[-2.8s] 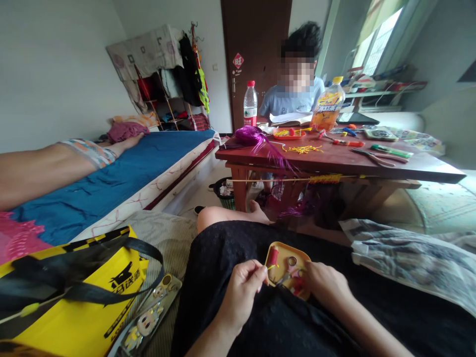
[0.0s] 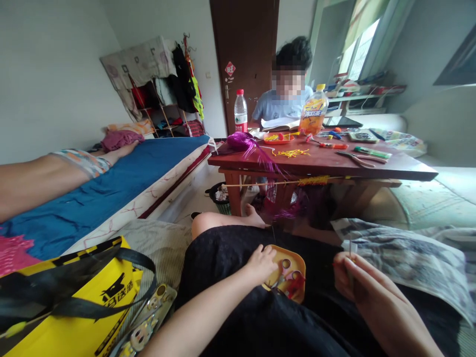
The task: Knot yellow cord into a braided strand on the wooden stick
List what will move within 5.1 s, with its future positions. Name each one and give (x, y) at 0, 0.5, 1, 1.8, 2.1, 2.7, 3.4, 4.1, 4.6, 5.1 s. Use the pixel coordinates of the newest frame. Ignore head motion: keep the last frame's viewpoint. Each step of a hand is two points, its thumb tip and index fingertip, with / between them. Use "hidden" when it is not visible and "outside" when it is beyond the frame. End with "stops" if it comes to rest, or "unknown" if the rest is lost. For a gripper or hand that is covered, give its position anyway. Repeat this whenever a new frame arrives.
green-handled needle tool: (351, 272) hidden hidden (317, 311) outside (312, 332) (313, 315) (315, 297) hidden hidden
red thread spool: hidden hidden (294, 297) (271, 309) (282, 332) outside outside (293, 324) (302, 351) outside
left hand: (276, 269)/(277, 272) (304, 343)/(297, 274) outside/(299, 314) (293, 326)/(281, 323) (299, 356)/(294, 355) outside outside (309, 333)/(303, 333) (305, 355)/outside outside
right hand: (342, 262)/(335, 262) (351, 299)/(331, 280) (299, 324)/(306, 333) (307, 315)/(314, 345) (281, 349)/outside (306, 302)/(314, 334) (287, 318)/(309, 347) (304, 293)/(308, 313) (279, 326)/(305, 344) (284, 312)/(304, 338)

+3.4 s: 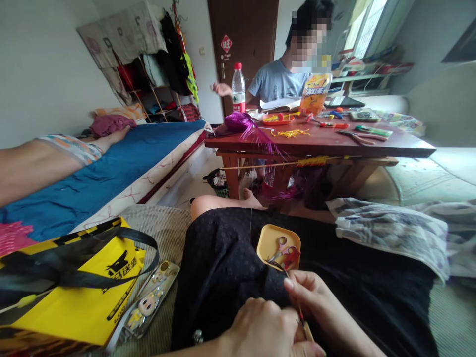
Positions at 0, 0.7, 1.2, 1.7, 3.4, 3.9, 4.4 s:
green-handled needle tool: (309, 259) (313, 239) hidden hidden hidden hidden (277, 232)
red thread spool: (306, 331) (287, 281) (294, 305) (300, 325) (250, 239) (248, 225) (248, 225)
short yellow cord piece: (287, 273) hidden hidden (282, 269) hidden (297, 240) (258, 233)
left hand: (322, 356)/(291, 332) (300, 288)/(294, 292) (296, 309)/(295, 323) (313, 340)/(286, 323) (246, 211)/(246, 211) (297, 246)/(298, 248) (243, 227)/(241, 228)
right hand: (280, 280)/(299, 303) (297, 259)/(300, 276) (273, 286)/(296, 300) (278, 276)/(295, 297) unknown

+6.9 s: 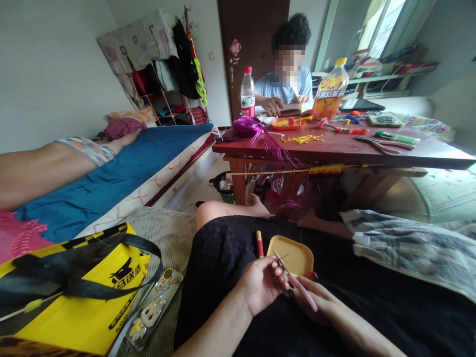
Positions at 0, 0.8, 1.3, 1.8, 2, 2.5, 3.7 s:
small pink-handled scissors: (297, 285) (298, 268) (302, 256) (288, 254) stops
red lighter: (312, 277) (312, 277) (312, 277) (331, 260) (338, 254) (300, 279) (298, 279)
right hand: (292, 287)/(282, 282) (289, 266)/(298, 286) (313, 260)/(314, 254) (308, 274)/(295, 267) (328, 260)/(322, 263) (295, 260)/(293, 281) (297, 266)/(293, 291)

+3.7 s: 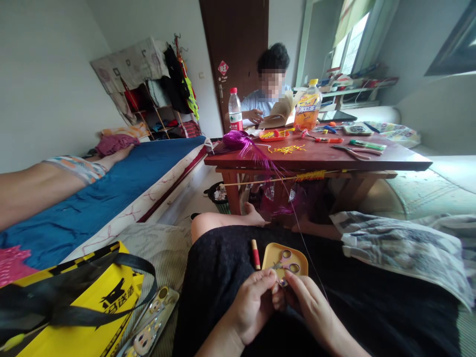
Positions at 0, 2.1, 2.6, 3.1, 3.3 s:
red lighter: (285, 284) hidden (292, 294) stops
left hand: (277, 273)/(274, 291) (263, 275)/(269, 297) (286, 279)/(286, 283) (286, 277)/(282, 282) (284, 276)/(281, 280)

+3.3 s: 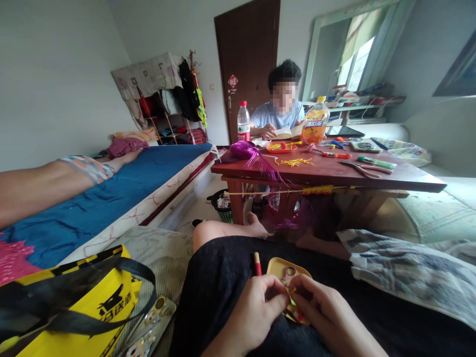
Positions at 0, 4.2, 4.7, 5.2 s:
left hand: (292, 295)/(288, 300) (273, 208)/(273, 210) (248, 223)/(251, 231) (265, 231)/(266, 240)

